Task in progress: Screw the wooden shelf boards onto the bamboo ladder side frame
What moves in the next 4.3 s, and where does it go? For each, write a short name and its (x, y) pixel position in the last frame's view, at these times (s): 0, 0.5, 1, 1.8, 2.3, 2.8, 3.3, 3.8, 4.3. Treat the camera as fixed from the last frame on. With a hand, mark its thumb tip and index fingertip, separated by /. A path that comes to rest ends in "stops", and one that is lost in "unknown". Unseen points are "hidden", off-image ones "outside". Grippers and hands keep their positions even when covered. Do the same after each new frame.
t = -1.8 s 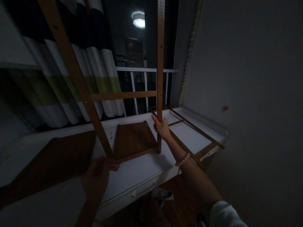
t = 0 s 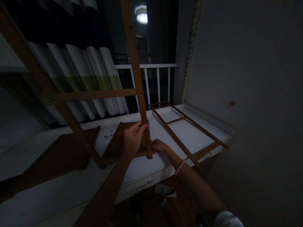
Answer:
wooden shelf board: (119, 141) (119, 144) (117, 146) (110, 146) (107, 152) (108, 152) (112, 150) (115, 149) (122, 155)
left hand: (146, 125)/(146, 122) (146, 127)/(147, 125) (146, 129)/(147, 127) (145, 131)/(146, 129) (144, 131)/(144, 127) (145, 137)/(144, 127) (147, 143)/(145, 132) (139, 151)/(141, 144) (148, 165)/(146, 162)
right hand: (149, 148)/(149, 149) (150, 149)/(147, 146) (150, 160)/(147, 152) (148, 164)/(145, 157) (149, 166)/(145, 159) (148, 163)/(146, 159) stops

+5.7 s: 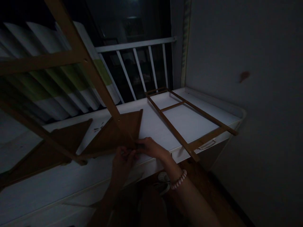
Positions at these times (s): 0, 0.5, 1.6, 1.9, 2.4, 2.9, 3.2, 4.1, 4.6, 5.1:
bamboo ladder side frame: (36, 62) (35, 62) (43, 68) (47, 70) (51, 70) (51, 70) (46, 68) (64, 98) (25, 61) (70, 71)
wooden shelf board: (115, 135) (116, 132) (106, 134) (107, 134) (108, 134) (108, 134) (110, 133) (126, 130) (123, 129) (110, 133)
left hand: (135, 151)/(127, 153) (132, 150)/(125, 148) (133, 151)/(130, 149) (133, 150)/(130, 149) (133, 150)/(130, 147) (131, 151)/(129, 142) (130, 151)/(130, 146) (131, 154)/(129, 149) (131, 153)/(129, 148) (129, 153)/(128, 145)
right hand: (136, 152)/(129, 144) (136, 151)/(127, 144) (132, 154)/(129, 151) (133, 138)/(134, 141) (138, 142)/(138, 145) (136, 142)/(137, 146) (135, 140)/(136, 146) (134, 142)/(136, 148) (134, 143)/(136, 151) (135, 141)/(140, 149)

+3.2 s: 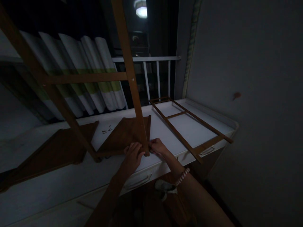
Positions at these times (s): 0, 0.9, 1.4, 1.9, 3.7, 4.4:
bamboo ladder side frame: (88, 78) (100, 102) (80, 73) (103, 80) (108, 79) (100, 79)
wooden shelf board: (126, 134) (139, 132) (136, 131) (126, 134) (125, 135) (127, 133)
left hand: (144, 152)/(143, 147) (144, 155)/(142, 150) (143, 154)/(142, 149) (144, 153)/(143, 146) (96, 159)/(99, 156) (147, 156)/(147, 158)

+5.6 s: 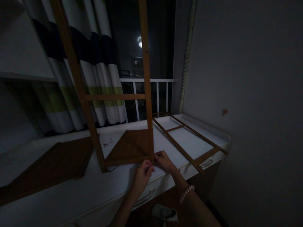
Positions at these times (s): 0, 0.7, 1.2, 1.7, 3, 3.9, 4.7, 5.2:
bamboo ladder side frame: (116, 96) (117, 97) (124, 97) (124, 97) (119, 97) (117, 96) stops
small metal hex key: (113, 170) (113, 170) (113, 170) (113, 170) (119, 172) (150, 165) (149, 168) (149, 168)
left hand: (153, 166)/(152, 167) (129, 173)/(129, 174) (97, 156)/(100, 156) (97, 154)/(102, 152) (111, 179)/(116, 180) (149, 169)/(149, 170) (152, 171)/(150, 174) (152, 171)/(151, 174)

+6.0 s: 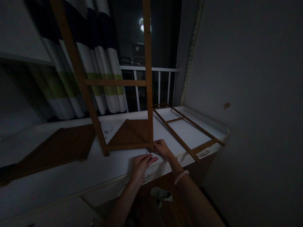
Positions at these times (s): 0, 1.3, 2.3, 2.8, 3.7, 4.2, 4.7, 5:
left hand: (153, 155)/(152, 157) (155, 155)/(154, 159) (152, 154)/(152, 159) (151, 154)/(152, 157) (152, 152)/(154, 155) (151, 147)/(154, 152) (151, 158)/(152, 153) (153, 159)/(154, 152)

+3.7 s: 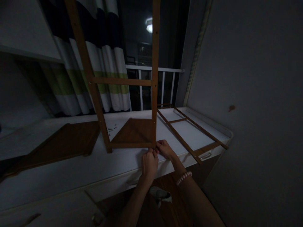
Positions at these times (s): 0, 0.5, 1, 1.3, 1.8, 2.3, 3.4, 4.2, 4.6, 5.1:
left hand: (154, 151)/(156, 154) (153, 146)/(157, 152) (154, 157)/(155, 152) (156, 158)/(157, 151) (156, 154)/(158, 154) (158, 155)/(159, 154) (154, 155)/(152, 162) (156, 157)/(158, 152) (157, 158)/(156, 150) (154, 159)/(156, 156)

